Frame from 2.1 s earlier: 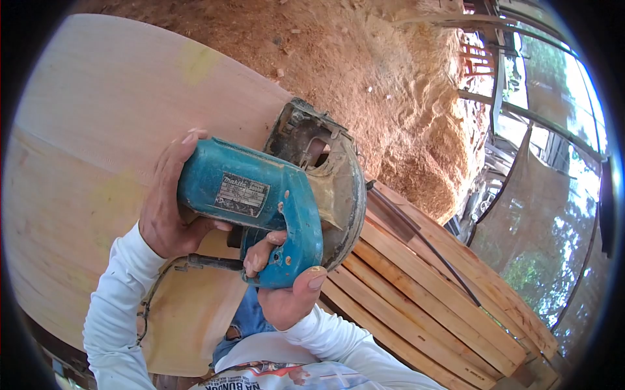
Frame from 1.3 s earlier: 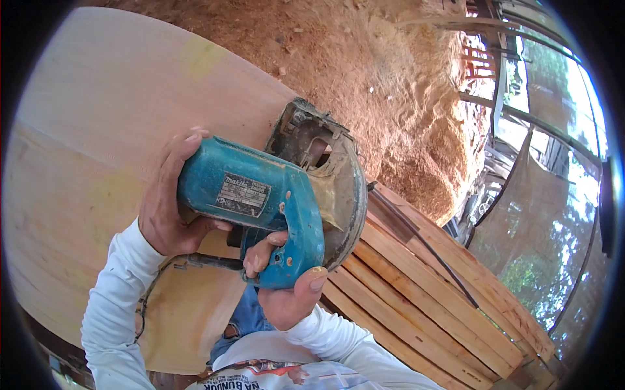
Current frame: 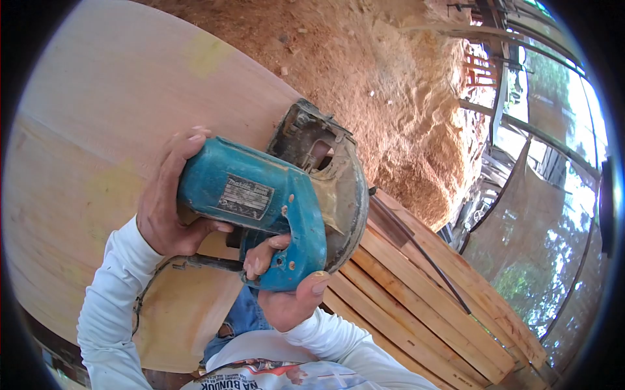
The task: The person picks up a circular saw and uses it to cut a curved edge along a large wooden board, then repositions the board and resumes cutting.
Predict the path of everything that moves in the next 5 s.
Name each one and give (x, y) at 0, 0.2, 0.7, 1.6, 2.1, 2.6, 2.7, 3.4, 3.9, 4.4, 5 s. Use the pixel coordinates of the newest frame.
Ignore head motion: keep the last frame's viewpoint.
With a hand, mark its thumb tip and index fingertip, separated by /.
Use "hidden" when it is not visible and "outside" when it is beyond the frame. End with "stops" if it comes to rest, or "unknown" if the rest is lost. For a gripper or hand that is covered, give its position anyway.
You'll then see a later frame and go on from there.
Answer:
teal circular saw: (281, 197) (281, 197) (281, 196) (282, 195) (282, 195) (285, 196) (285, 195) (286, 193) (290, 190) (292, 183) (292, 174)
left hand: (226, 223)/(203, 134) (225, 223)/(202, 134) (225, 221)/(202, 135) (223, 225)/(204, 137) (226, 225)/(204, 140) (229, 225)/(204, 143) (229, 225)/(205, 143) (229, 222)/(205, 147) (227, 222)/(206, 148) (228, 220)/(205, 141) (227, 209)/(205, 129)
right hand: (331, 287)/(276, 235) (331, 289)/(277, 235) (333, 289)/(277, 234) (338, 287)/(277, 237) (347, 279)/(279, 242) (340, 281)/(281, 232) (340, 281)/(282, 232) (340, 276)/(287, 229) (344, 268)/(291, 225) (349, 257)/(297, 221) (356, 237)/(301, 215)

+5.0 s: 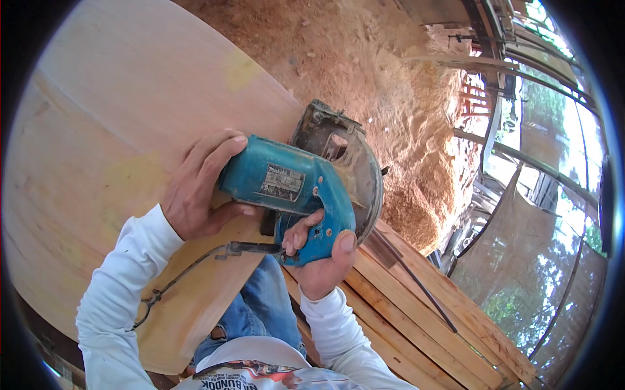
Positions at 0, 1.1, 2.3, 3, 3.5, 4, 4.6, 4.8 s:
teal circular saw: (308, 183) (314, 205) (303, 210) stops
left hand: (246, 209)/(243, 138) (260, 221)/(260, 145) (256, 236)/(242, 164) (252, 236)/(239, 162) (254, 236)/(240, 163) (256, 236)/(241, 167) stops
right hand: (356, 235)/(310, 219) (348, 258)/(310, 215) (339, 279)/(296, 238) (338, 280)/(296, 239) (340, 278)/(298, 239) (342, 277)/(300, 239) stops

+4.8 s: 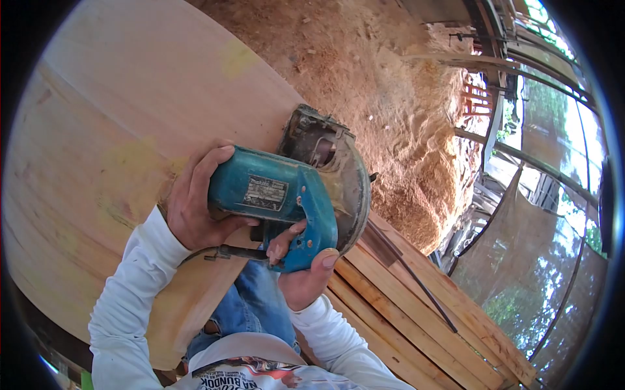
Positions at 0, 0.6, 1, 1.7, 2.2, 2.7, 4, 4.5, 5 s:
teal circular saw: (295, 191) (297, 192) (296, 194) (297, 194) (299, 191) (299, 190) (324, 162) (318, 199) (312, 208)
left hand: (249, 219)/(231, 146) (251, 221)/(232, 150) (251, 224)/(231, 153) (254, 224)/(233, 155) (256, 224)/(234, 157) (256, 223)/(234, 156) (269, 191)/(241, 113) (267, 221)/(242, 149) (266, 229)/(246, 156)
right hand: (338, 261)/(294, 223) (340, 261)/(297, 224) (342, 262)/(297, 226) (343, 259)/(298, 226) (348, 255)/(303, 223) (351, 252)/(303, 221) (359, 195)/(319, 181) (343, 233)/(314, 214) (342, 247)/(311, 224)

